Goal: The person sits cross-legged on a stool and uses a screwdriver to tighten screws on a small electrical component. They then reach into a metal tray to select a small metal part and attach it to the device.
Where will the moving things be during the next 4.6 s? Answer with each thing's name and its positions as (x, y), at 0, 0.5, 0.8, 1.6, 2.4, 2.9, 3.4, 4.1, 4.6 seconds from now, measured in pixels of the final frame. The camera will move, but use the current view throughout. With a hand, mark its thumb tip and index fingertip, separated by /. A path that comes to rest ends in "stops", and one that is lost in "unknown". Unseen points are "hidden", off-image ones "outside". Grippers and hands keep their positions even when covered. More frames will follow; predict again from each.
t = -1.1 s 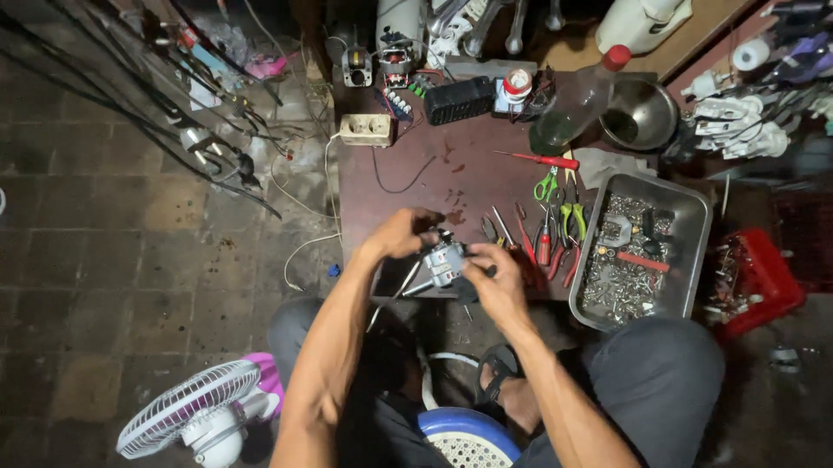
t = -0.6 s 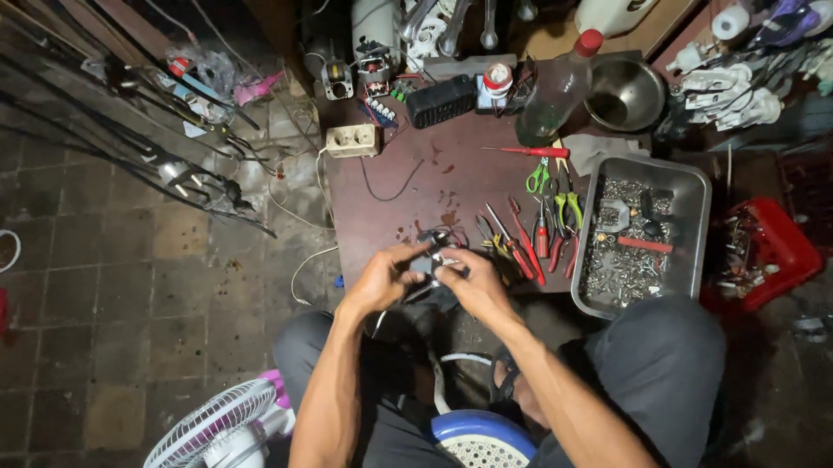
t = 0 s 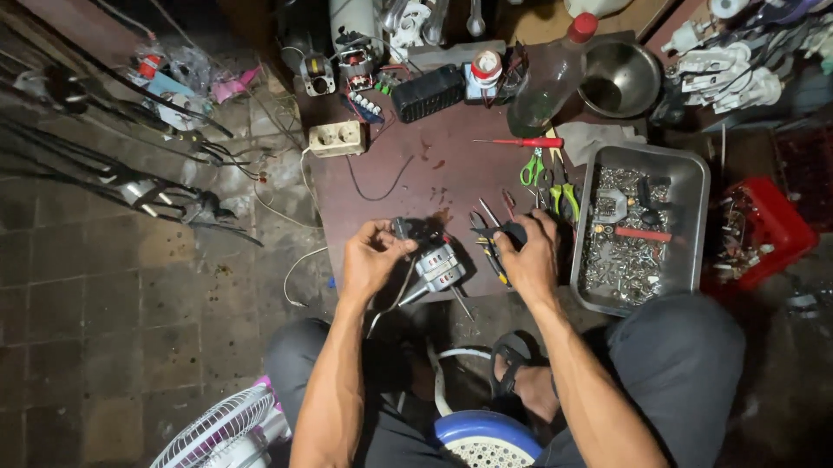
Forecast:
small dark gray capacitor: (407, 230) (423, 231) (422, 229) (449, 220) (430, 232) (424, 240) (424, 236) (423, 230) (414, 226)
left hand: (414, 244)/(394, 227) (430, 243)/(423, 212) (429, 242)/(419, 215) (421, 242)/(433, 219) (421, 240)/(426, 231) (412, 252)/(412, 248) (414, 248)/(412, 239) (414, 243)/(415, 225) (405, 235)/(407, 221)
right hand: (498, 238)/(516, 222) (463, 246)/(458, 230) (457, 248)/(459, 236) (450, 226)/(451, 205) (441, 230)/(434, 214) (434, 244)/(430, 234) (432, 250)/(429, 236) (443, 238)/(436, 222) (440, 234)/(432, 228)

